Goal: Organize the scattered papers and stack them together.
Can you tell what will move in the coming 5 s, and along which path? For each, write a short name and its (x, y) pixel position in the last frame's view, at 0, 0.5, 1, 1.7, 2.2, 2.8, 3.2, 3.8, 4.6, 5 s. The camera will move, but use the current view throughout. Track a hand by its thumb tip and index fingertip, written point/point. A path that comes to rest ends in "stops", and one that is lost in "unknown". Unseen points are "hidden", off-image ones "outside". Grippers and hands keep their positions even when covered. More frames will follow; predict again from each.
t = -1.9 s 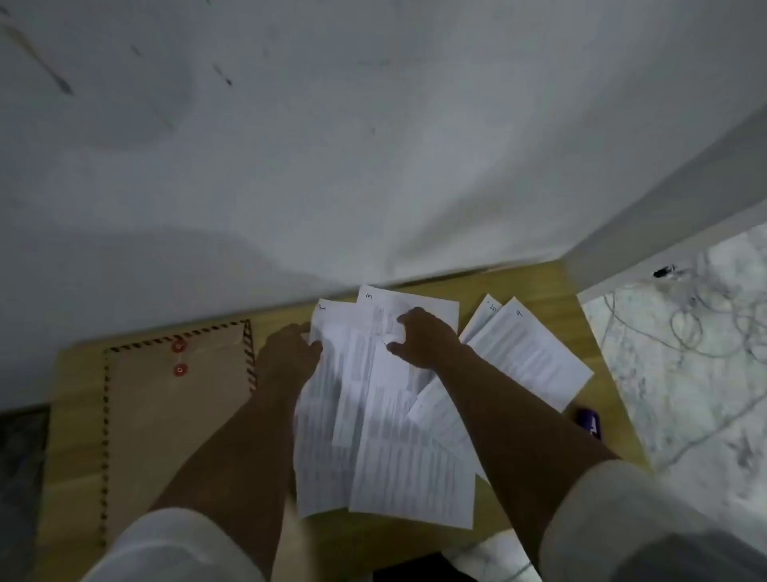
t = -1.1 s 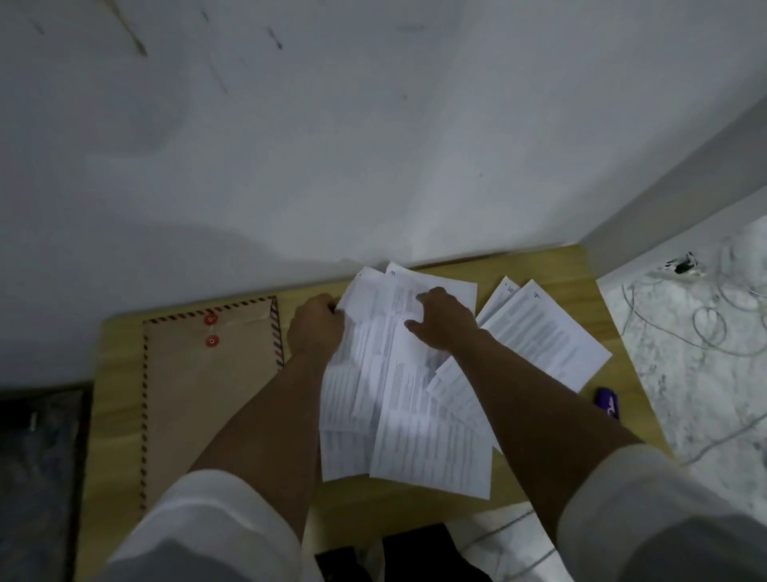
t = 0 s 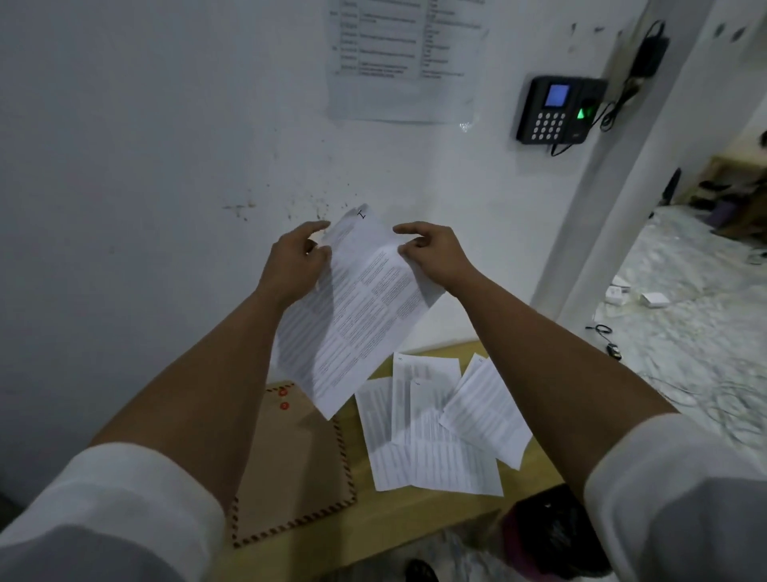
printed paper sheet: (351, 314) (341, 347) (341, 410) (328, 437) (330, 439) (336, 444) (334, 447) (302, 406) (291, 338) (306, 336)
printed paper sheet: (380, 434) (380, 434) (380, 434) (380, 434) (377, 404) (380, 400) (373, 372) (369, 290) (328, 299) hidden
left hand: (325, 246)/(329, 225) (319, 269)/(330, 241) (315, 346)/(322, 328) (298, 387)/(297, 379) (299, 390)/(297, 380) (303, 393)/(300, 382) (301, 392)/(297, 375) (271, 322)/(280, 295) (270, 261)/(268, 265) (280, 264)/(278, 271)
right hand: (403, 252)/(396, 236) (385, 277)/(376, 267) (370, 350)/(366, 347) (357, 386)/(347, 383) (361, 380)/(352, 377) (363, 393)/(363, 382) (366, 368)/(361, 365) (361, 258)/(358, 259) (319, 235)/(318, 240) (324, 255)/(328, 250)

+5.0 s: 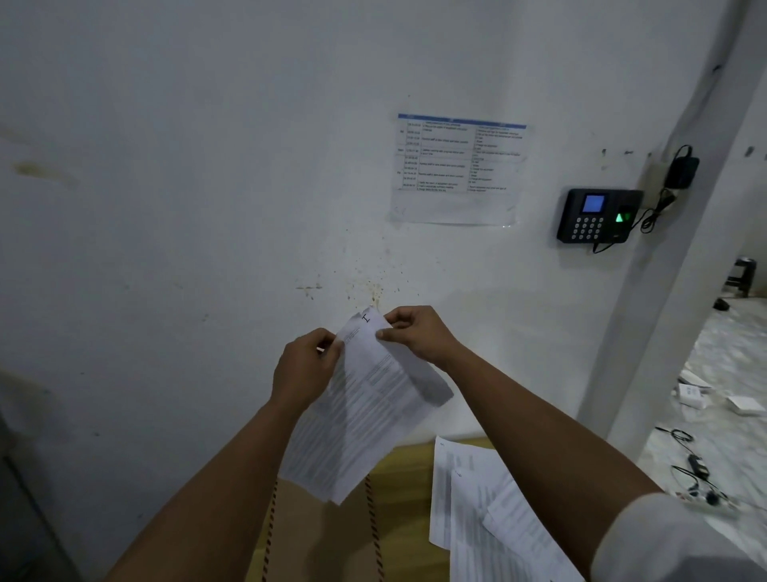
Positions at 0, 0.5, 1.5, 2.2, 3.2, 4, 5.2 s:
printed paper sheet: (356, 408) (394, 442) (444, 485) (434, 482) (403, 456) (400, 424) (486, 472)
printed paper sheet: (466, 481) (466, 481) (466, 481) (463, 478) (462, 394) hidden hidden
left hand: (340, 341)/(337, 346) (371, 373)/(377, 353) (425, 451)/(436, 436) (406, 453)/(414, 434) (376, 414)/(392, 389) (368, 363)/(373, 342) (464, 441)/(485, 437)
right hand: (378, 335)/(382, 331) (419, 364)/(419, 355) (495, 454)/(492, 451) (466, 461)/(464, 440) (465, 360)/(461, 365) (430, 353)/(426, 359) (557, 467)/(559, 463)

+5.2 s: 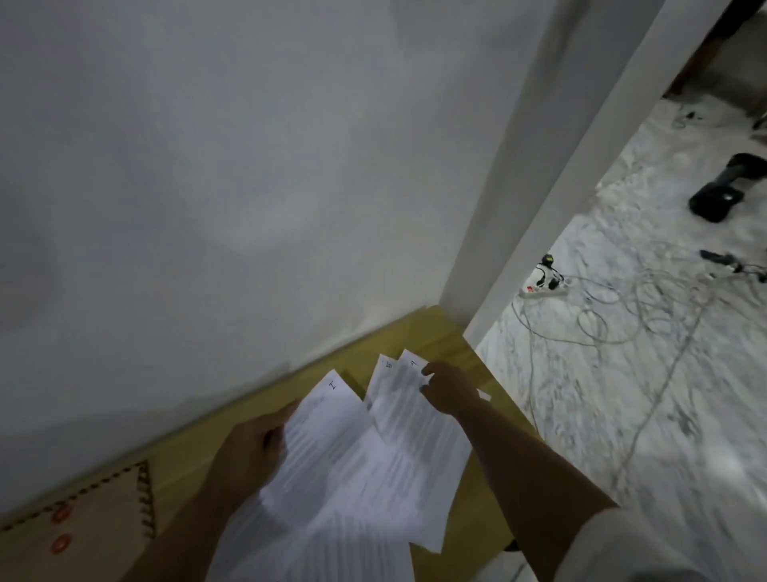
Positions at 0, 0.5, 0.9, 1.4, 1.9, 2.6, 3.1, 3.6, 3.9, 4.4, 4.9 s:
printed paper sheet: (309, 480) (313, 460) (297, 469) (194, 570) outside outside outside outside outside (222, 552) (220, 551)
printed paper sheet: (419, 450) (417, 449) (413, 442) (398, 444) outside hidden hidden hidden hidden hidden hidden
printed paper sheet: (381, 378) (381, 378) (381, 378) (381, 378) (381, 378) (381, 378) (381, 378) (381, 378) (381, 378) (394, 457) (384, 466)
left hand: (275, 430)/(306, 418) (279, 417)/(295, 414) (267, 420)/(288, 391) (157, 495)/(201, 460) outside outside outside (168, 538)/(193, 515) (173, 532)/(193, 507) (186, 493)/(207, 472) (190, 493)/(212, 477)
right hand: (419, 388)/(423, 374) (406, 376)/(415, 352) (414, 366)/(412, 361) (415, 358)/(411, 374) outside/(39, 562) outside (139, 531)/(137, 493) (331, 459)/(334, 439) (307, 445)/(308, 410) (383, 397)/(392, 353) (402, 381)/(397, 369)

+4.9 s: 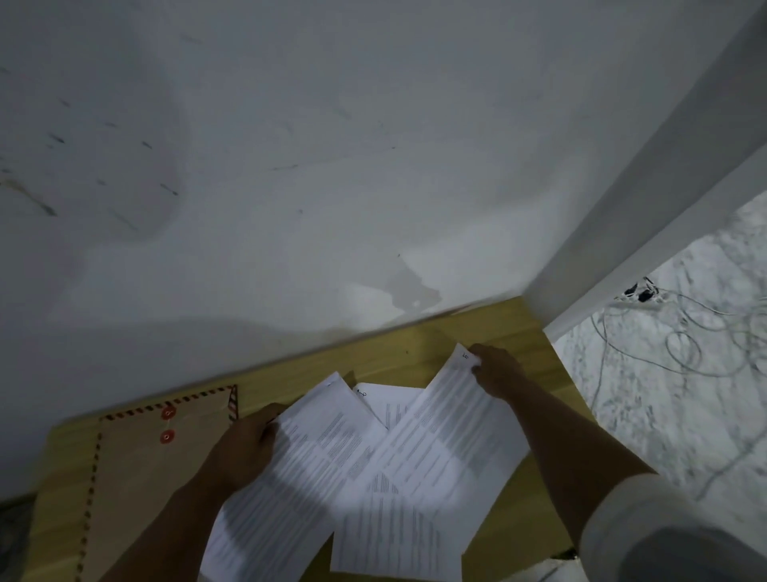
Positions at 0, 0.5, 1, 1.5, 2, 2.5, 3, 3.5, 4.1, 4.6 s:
printed paper sheet: (294, 480) (209, 564) outside outside outside (261, 531) (263, 512) (241, 526) outside outside
printed paper sheet: (446, 444) (415, 468) hidden hidden hidden hidden hidden hidden hidden hidden
printed paper sheet: (395, 510) (395, 510) (395, 510) (395, 510) (395, 510) (395, 510) (397, 495) (389, 490) (268, 499) hidden
left hand: (274, 423)/(293, 414) (171, 479)/(205, 468) outside outside (32, 539)/(30, 455) (241, 455)/(257, 407) (228, 459)/(242, 412) (213, 461)/(228, 416) (39, 545)/(59, 470) outside
right hand: (475, 367)/(471, 353) (453, 345)/(445, 354) (71, 512)/(101, 499) outside (216, 484)/(215, 437) (402, 405)/(400, 386) (385, 425)/(387, 380) (405, 403)/(398, 385) (328, 350)/(322, 339) outside/(15, 576)

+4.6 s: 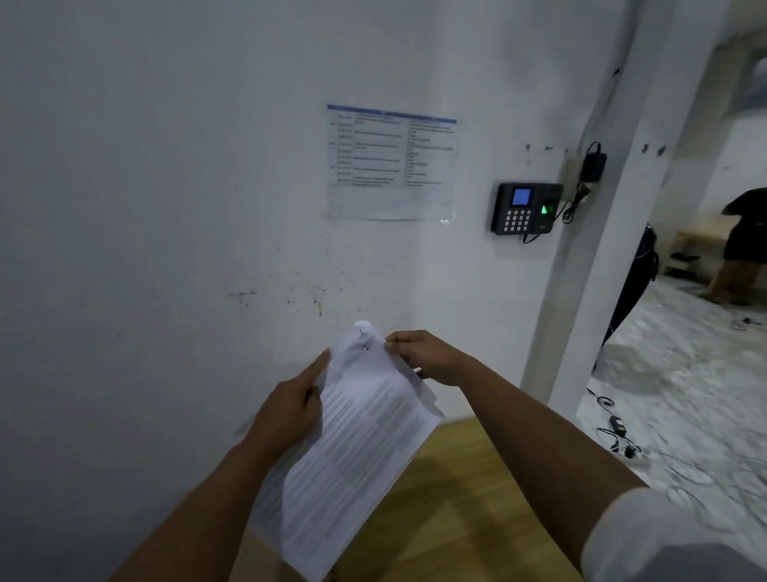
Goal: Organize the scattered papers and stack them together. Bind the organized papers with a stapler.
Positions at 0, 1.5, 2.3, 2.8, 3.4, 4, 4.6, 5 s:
printed paper sheet: (344, 454) (448, 414) (451, 423) (450, 425) (476, 445) (473, 509) (462, 463) (440, 446)
purple stapler: (574, 514) (574, 514) (574, 514) (574, 514) (574, 514) (565, 518) (514, 405) (510, 367)
left hand: (312, 390)/(327, 346) (419, 371)/(421, 376) (429, 420)/(427, 415) (421, 428)/(423, 428) (443, 408)/(446, 376) (456, 458)/(454, 442) (451, 414)/(445, 391) (432, 392)/(433, 368)
right hand: (386, 345)/(383, 357) (456, 342)/(452, 340) (474, 428)/(470, 419) (467, 420)/(463, 410) (519, 413)/(517, 416) (564, 496)/(570, 498) (519, 391)/(522, 401) (517, 360)/(508, 375)

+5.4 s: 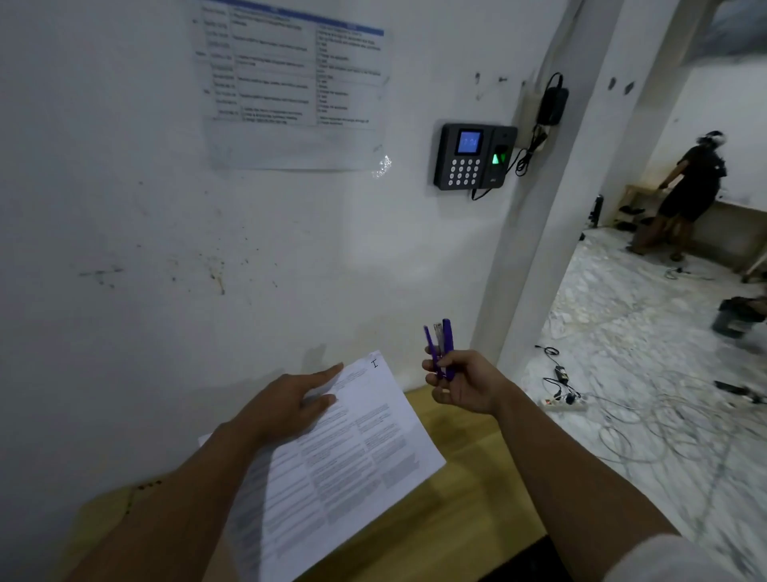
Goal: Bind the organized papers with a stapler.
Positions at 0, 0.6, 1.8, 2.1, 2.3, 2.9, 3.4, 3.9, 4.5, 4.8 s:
printed paper sheet: (333, 468) (306, 483) (326, 437) (316, 465) (310, 460) (313, 466) (318, 466) (332, 470) (376, 501) (398, 493)
purple stapler: (441, 349) (406, 373) (417, 349) (409, 353) (406, 364) (395, 372) (399, 377) (411, 379) (468, 443) (471, 451)
left hand: (333, 397)/(342, 362) (310, 403)/(321, 363) (327, 381)/(353, 353) (323, 379)/(350, 350) (320, 378)/(349, 349) (327, 379)/(358, 356) (337, 380)/(364, 359) (349, 386)/(375, 370) (387, 439)/(402, 432) (399, 443)/(408, 436)
right hand: (437, 369)/(424, 355) (395, 339)/(385, 369) (381, 369)/(395, 358) (399, 347)/(404, 367) (391, 371)/(391, 365) (379, 383)/(381, 371) (385, 385)/(393, 383) (398, 387)/(403, 387) (458, 447)/(467, 442) (463, 454)/(473, 443)

